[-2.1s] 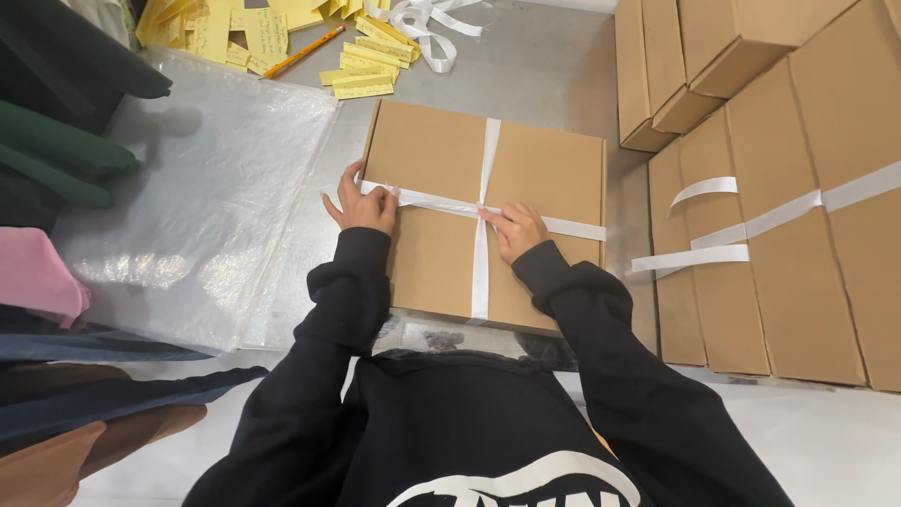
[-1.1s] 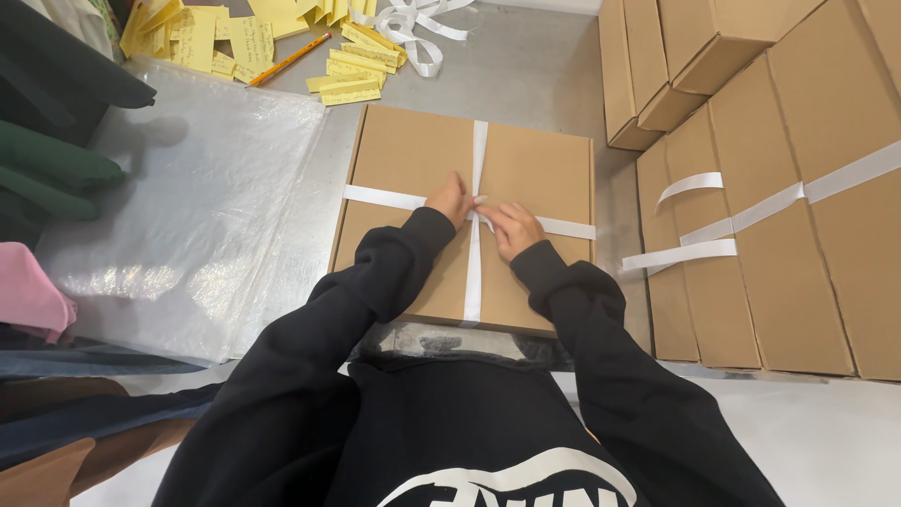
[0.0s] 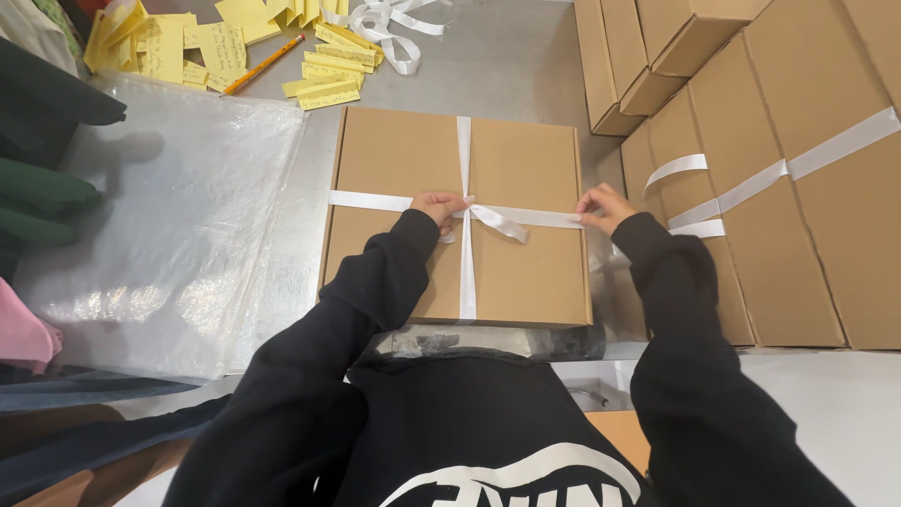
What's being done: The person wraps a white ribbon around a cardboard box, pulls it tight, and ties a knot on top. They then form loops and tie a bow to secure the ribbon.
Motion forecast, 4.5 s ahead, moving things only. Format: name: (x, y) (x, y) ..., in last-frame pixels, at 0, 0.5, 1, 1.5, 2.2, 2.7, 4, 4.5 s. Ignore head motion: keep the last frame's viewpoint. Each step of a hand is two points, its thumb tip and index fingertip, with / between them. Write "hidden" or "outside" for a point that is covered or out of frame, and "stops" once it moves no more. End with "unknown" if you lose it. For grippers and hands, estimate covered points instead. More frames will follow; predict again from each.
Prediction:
white ribbon: (467, 211) (465, 208) (462, 210) (463, 210) (464, 211) (450, 197) (452, 204) (460, 207)
left hand: (471, 202)/(470, 205) (465, 206)/(466, 207) (463, 205)/(461, 207) (466, 204)/(464, 210) (466, 206)/(463, 210) (449, 203)/(446, 204) (452, 196)/(449, 199) (457, 198)/(456, 204)
right hand: (573, 218)/(579, 211) (570, 196)/(575, 196) (567, 200)/(576, 183) (563, 212)/(568, 213) (567, 208)/(575, 190) (353, 207)/(335, 186) (391, 142)/(386, 125) (462, 211)/(466, 204)

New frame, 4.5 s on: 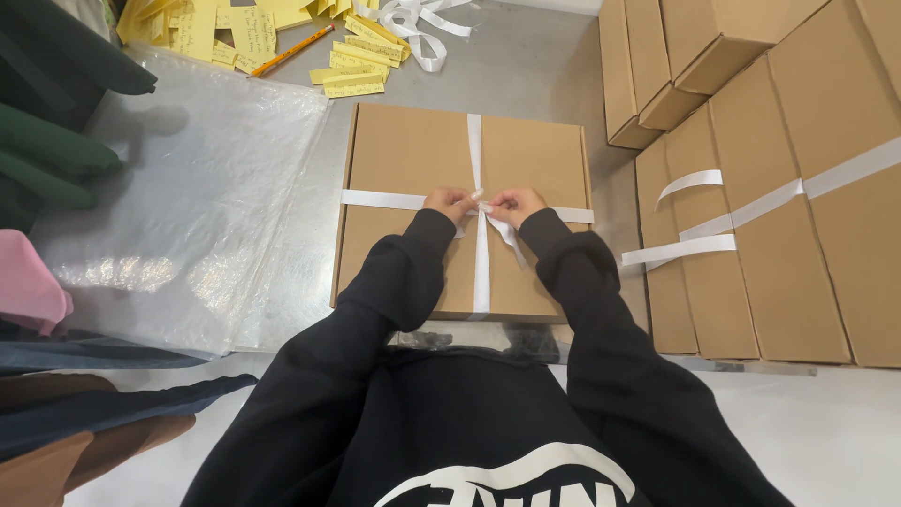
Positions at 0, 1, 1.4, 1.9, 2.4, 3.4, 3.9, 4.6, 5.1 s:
left hand: (480, 199)/(478, 205) (462, 213)/(460, 212) (460, 213)/(459, 209) (440, 211)/(431, 240) (453, 234)/(446, 236) (470, 226)/(463, 229) (462, 227)/(448, 206) (454, 223)/(450, 226) (463, 200)/(458, 198)
right hand: (484, 213)/(487, 206) (488, 215)/(476, 213) (488, 219)/(476, 217) (489, 217)/(476, 222) (487, 216)/(473, 220) (489, 218)/(479, 222) (489, 215)/(474, 218) stops

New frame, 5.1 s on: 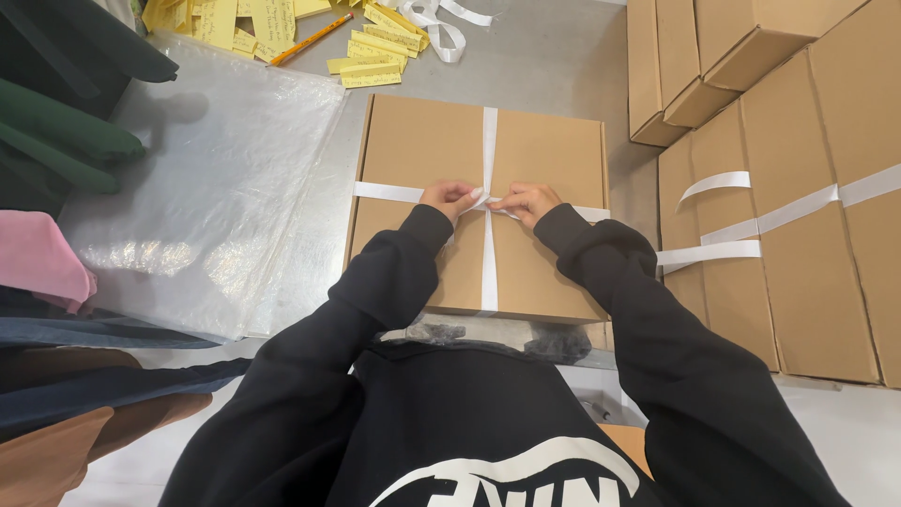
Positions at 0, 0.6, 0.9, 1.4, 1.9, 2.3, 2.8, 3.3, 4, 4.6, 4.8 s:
left hand: (481, 191)/(476, 190) (490, 178)/(484, 186) (486, 186)/(481, 178) (490, 188)/(483, 173) (484, 191)/(468, 173) (483, 190)/(458, 172) (492, 196)/(488, 177) (491, 194)/(489, 185) (487, 199)/(483, 191) (475, 197)/(479, 190) (476, 196)/(477, 187)
right hand: (504, 207)/(490, 209) (502, 207)/(487, 210) (501, 207)/(488, 210) (500, 208)/(488, 211) (498, 206)/(486, 210) (498, 206)/(485, 208) (498, 207)/(487, 210) (497, 207)/(489, 211) (510, 216)/(513, 200) (506, 187)/(508, 194) (506, 185)/(504, 184)

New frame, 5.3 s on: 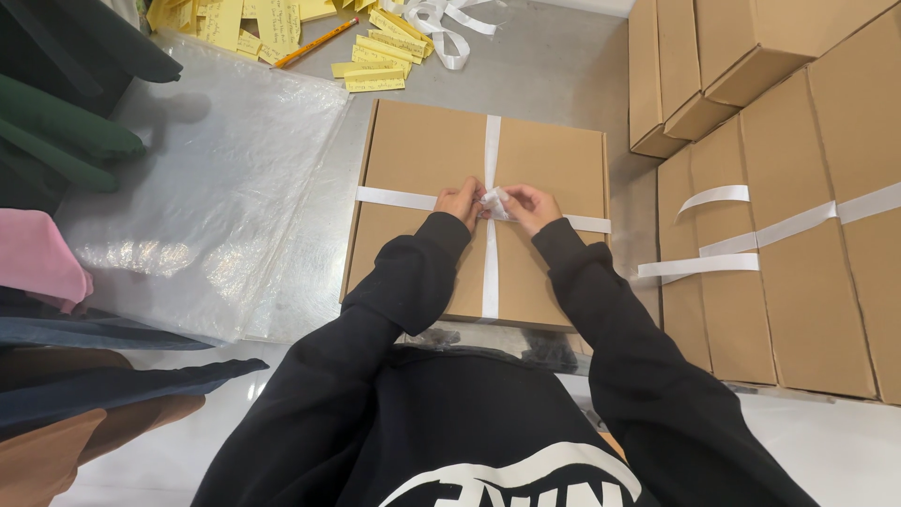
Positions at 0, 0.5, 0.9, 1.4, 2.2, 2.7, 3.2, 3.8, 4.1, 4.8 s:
left hand: (481, 205)/(479, 197) (481, 203)/(480, 196) (483, 204)/(482, 198) (482, 205)/(480, 196) (479, 206)/(480, 198) (479, 205)/(480, 197) (483, 205)/(484, 198) (491, 210)/(495, 187) stops
right hand: (499, 195)/(499, 189) (535, 205)/(540, 213) (512, 223)/(521, 214) (512, 203)/(514, 204) (505, 208)/(501, 199) (503, 207)/(504, 203) (505, 213)/(505, 201) (504, 210)/(498, 200) (508, 211)/(497, 201) (501, 203)/(495, 196)

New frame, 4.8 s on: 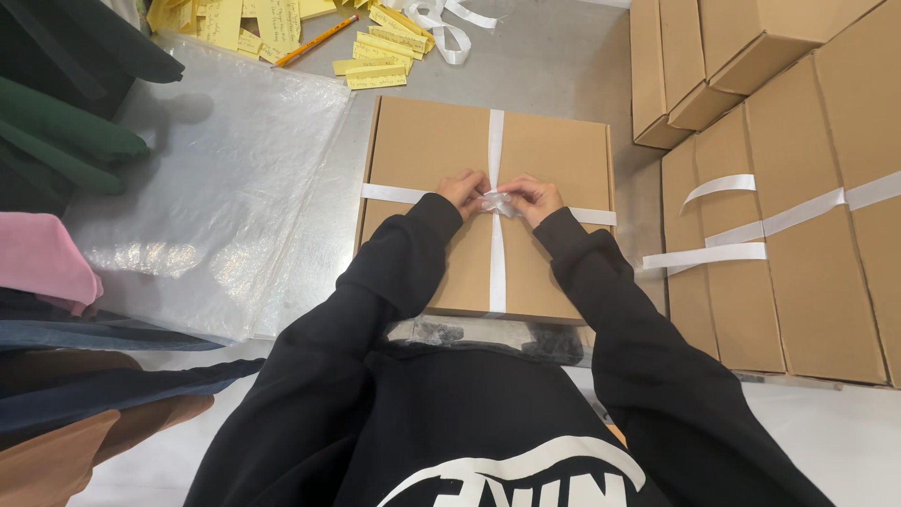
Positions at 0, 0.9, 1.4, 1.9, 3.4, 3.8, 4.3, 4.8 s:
right hand: (502, 194)/(495, 188) (499, 207)/(496, 214) (500, 202)/(498, 213) (501, 202)/(499, 211) (499, 196)/(495, 200) (501, 197)/(496, 199) (507, 195)/(508, 193) (505, 197)/(510, 191)

